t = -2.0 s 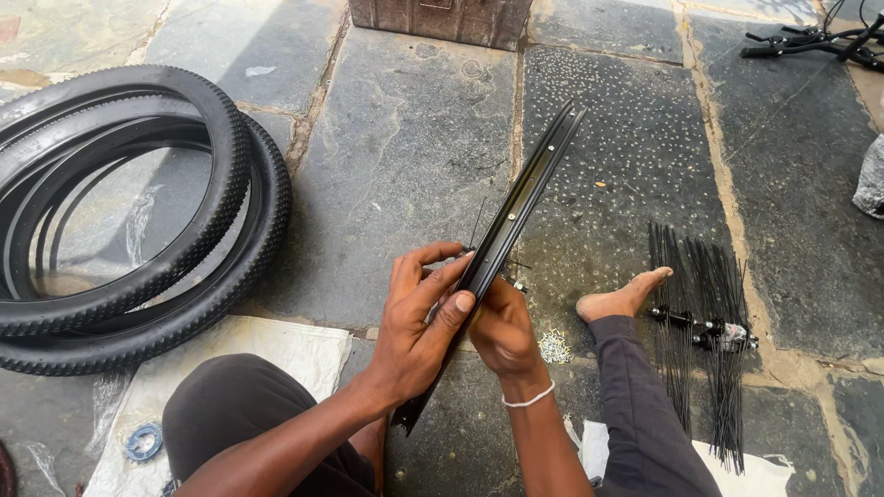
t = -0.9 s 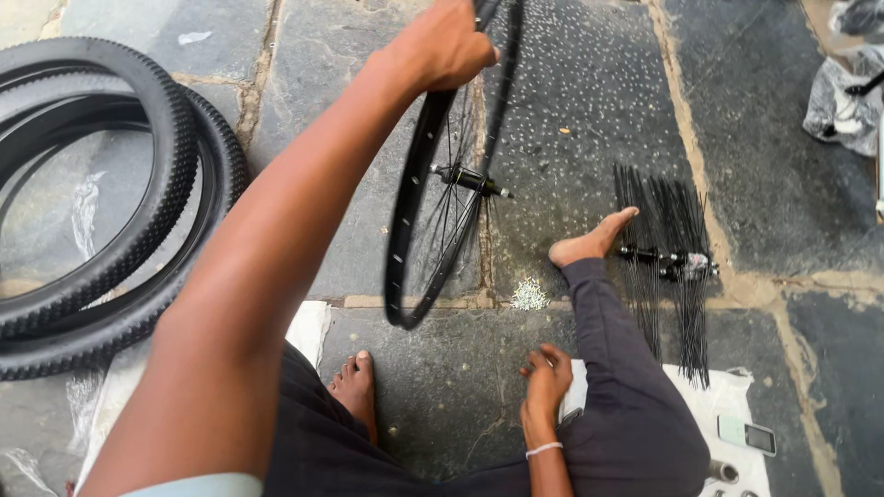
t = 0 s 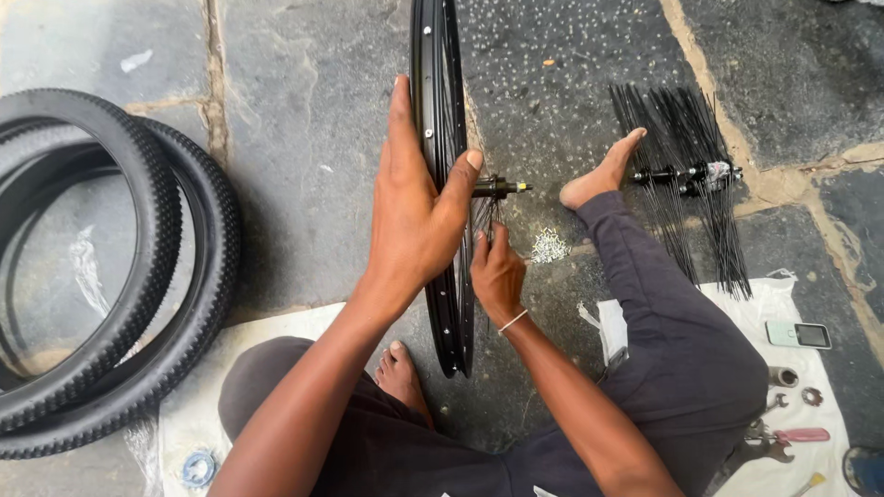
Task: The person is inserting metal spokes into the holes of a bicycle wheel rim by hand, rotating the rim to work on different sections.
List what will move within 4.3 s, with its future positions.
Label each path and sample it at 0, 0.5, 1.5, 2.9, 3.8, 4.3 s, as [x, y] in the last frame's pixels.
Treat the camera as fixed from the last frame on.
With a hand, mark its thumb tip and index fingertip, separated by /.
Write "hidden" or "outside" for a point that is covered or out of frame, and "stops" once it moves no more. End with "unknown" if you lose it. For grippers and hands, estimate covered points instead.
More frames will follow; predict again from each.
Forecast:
black spoked bicycle wheel: [449, 179] [454, 182] [440, 179] [434, 204] [393, 186] [395, 179]
left hand: [473, 151]/[390, 73] [491, 154]/[411, 74] [470, 164]/[384, 78] [440, 212]/[420, 152] [422, 203]/[384, 156] [411, 205]/[383, 144]
right hand: [481, 231]/[487, 227] [490, 234]/[500, 257] [516, 185]/[528, 177] [474, 229]/[448, 193] [430, 203]/[436, 216] [425, 172]/[413, 167]

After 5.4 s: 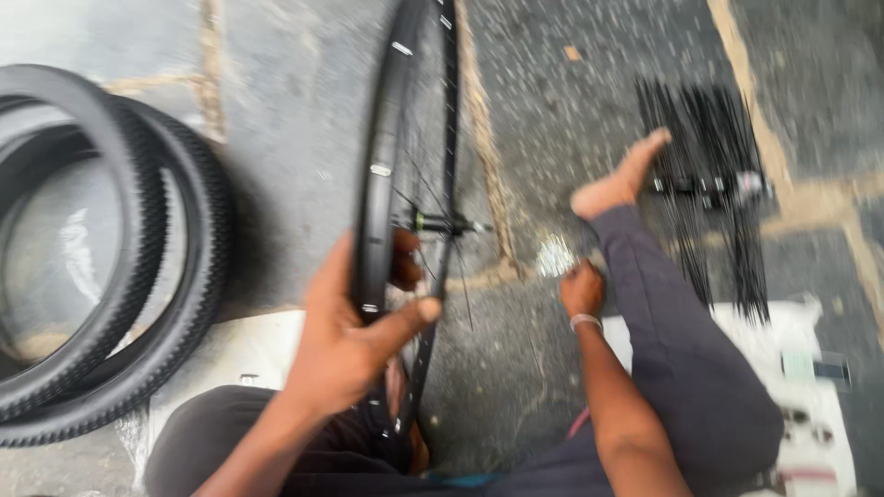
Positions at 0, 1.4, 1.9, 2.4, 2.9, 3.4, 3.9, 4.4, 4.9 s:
black spoked bicycle wheel: [409, 214] [412, 249] [414, 248] [400, 258] [391, 230] [400, 229] [404, 224] [403, 220] [394, 203]
left hand: [437, 305]/[411, 243] [490, 280]/[450, 218] [491, 279]/[453, 214] [394, 206]/[437, 225] [333, 218]/[332, 180] [304, 223]/[325, 201] [306, 220]/[328, 205] [302, 217]/[315, 189] [360, 257]/[333, 216]
right hand: [568, 264]/[574, 262] [439, 223]/[422, 174] [443, 219]/[426, 172] [466, 195]/[460, 193] [373, 232]/[353, 222] [352, 239]/[333, 226] [344, 236]/[327, 226] [333, 224]/[316, 221] [579, 228]/[575, 246]

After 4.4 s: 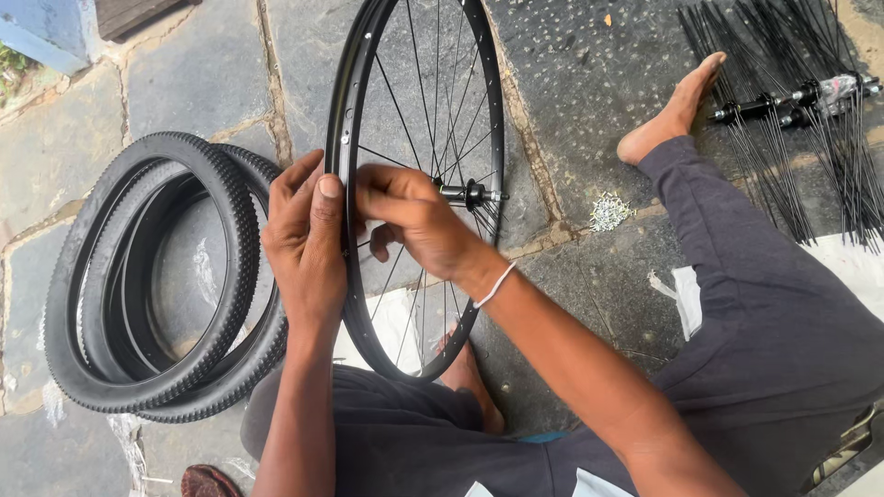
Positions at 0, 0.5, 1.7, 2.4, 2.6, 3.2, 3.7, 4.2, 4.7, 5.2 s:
black spoked bicycle wheel: [418, 179] [413, 169] [437, 175] [464, 172] [453, 176] [428, 181] [429, 182] [428, 175] [445, 158] [439, 160]
left hand: [328, 186]/[342, 167] [391, 222]/[365, 191] [510, 213]/[472, 205] [492, 183]/[502, 186] [445, 179]/[419, 137] [389, 196]/[374, 159] [386, 204]/[375, 168] [392, 221]/[369, 190] [463, 205]/[429, 183] [458, 216]/[420, 187]
right hand: [357, 190]/[345, 192] [634, 178]/[633, 198] [576, 111]/[560, 113] [479, 143]/[482, 115] [492, 164]/[469, 166] [425, 191]/[400, 189] [427, 199]/[400, 186] [429, 194]/[409, 167] [505, 222]/[486, 224] [479, 184]/[487, 192]

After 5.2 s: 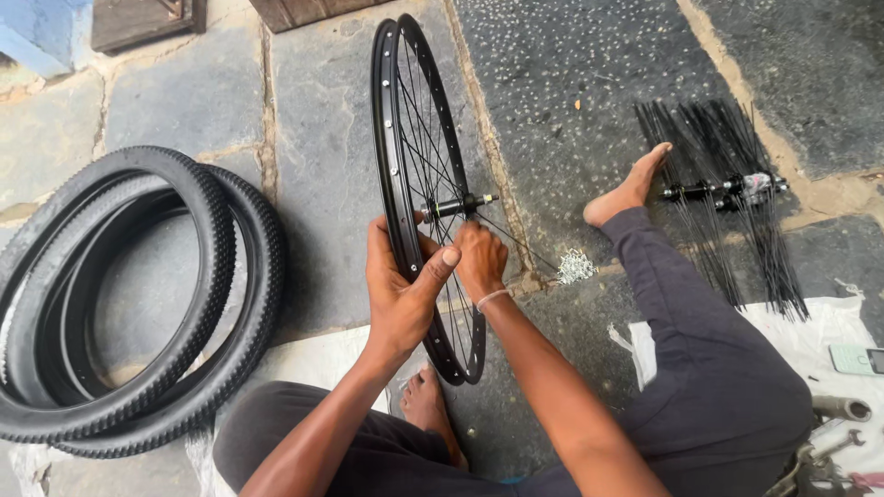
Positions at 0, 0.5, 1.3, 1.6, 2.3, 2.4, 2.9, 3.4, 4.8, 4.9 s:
black spoked bicycle wheel: [431, 203] [436, 204] [431, 216] [445, 222] [444, 231] [445, 231] [455, 226] [441, 229] stops
left hand: [454, 253]/[420, 224] [462, 269]/[429, 236] [476, 278]/[447, 258] [494, 261]/[460, 250] [504, 249]/[483, 219] [505, 244]/[486, 222] [451, 212]/[454, 215] [423, 226]/[416, 185] [420, 219]/[418, 182] [419, 216]/[416, 180]
right hand: [460, 230]/[467, 238] [487, 246]/[490, 226] [589, 270]/[594, 268] [558, 208]/[550, 208] [480, 228]/[449, 190] [472, 227]/[442, 184] [487, 230]/[465, 229] [466, 231]/[442, 214] [453, 222]/[430, 211] [454, 218]/[428, 219]

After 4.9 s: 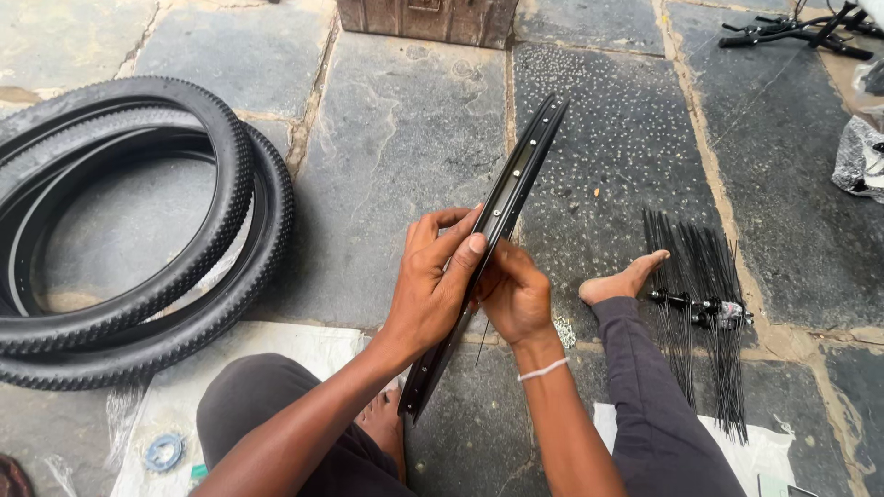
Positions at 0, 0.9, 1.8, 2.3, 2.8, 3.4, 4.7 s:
black spoked bicycle wheel: [483, 255] [490, 227] [491, 244] [509, 256] stops
left hand: [481, 242]/[483, 209] [507, 280]/[481, 250] [522, 317]/[497, 294] [553, 303]/[519, 290] [565, 308]/[533, 292] [570, 301]/[542, 277] [579, 289]/[542, 282]
right hand: [497, 254]/[470, 247] [483, 259]/[492, 235] [556, 349]/[562, 349] [558, 332]/[560, 334] [617, 235]/[611, 231] [557, 266]/[554, 258] [606, 221]/[619, 213]

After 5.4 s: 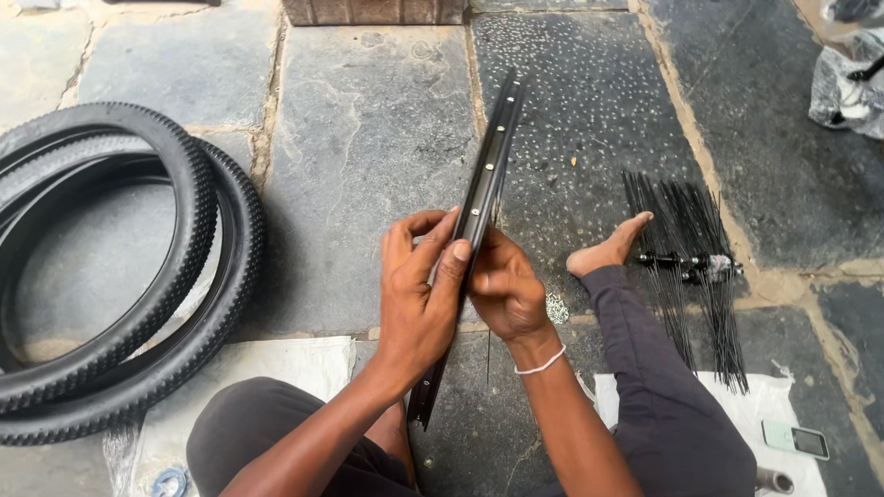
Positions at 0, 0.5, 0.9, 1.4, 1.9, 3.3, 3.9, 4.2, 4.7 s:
black spoked bicycle wheel: [467, 248] [468, 248] [466, 248] [466, 243] [472, 222] [465, 249] stops
left hand: [464, 247]/[458, 211] [463, 245]/[457, 210] [460, 243]/[455, 207] [443, 268]/[416, 255] [499, 287]/[472, 246] [503, 300]/[482, 258] [511, 284]/[489, 262] [514, 285]/[493, 263] [480, 250]/[469, 246]
right hand: [478, 274]/[459, 232] [477, 250]/[452, 242] [476, 245]/[452, 247] [493, 260]/[488, 222] [483, 300]/[481, 276] [549, 354]/[553, 345] [495, 269]/[478, 235] [497, 266]/[474, 224] [501, 252]/[485, 248]

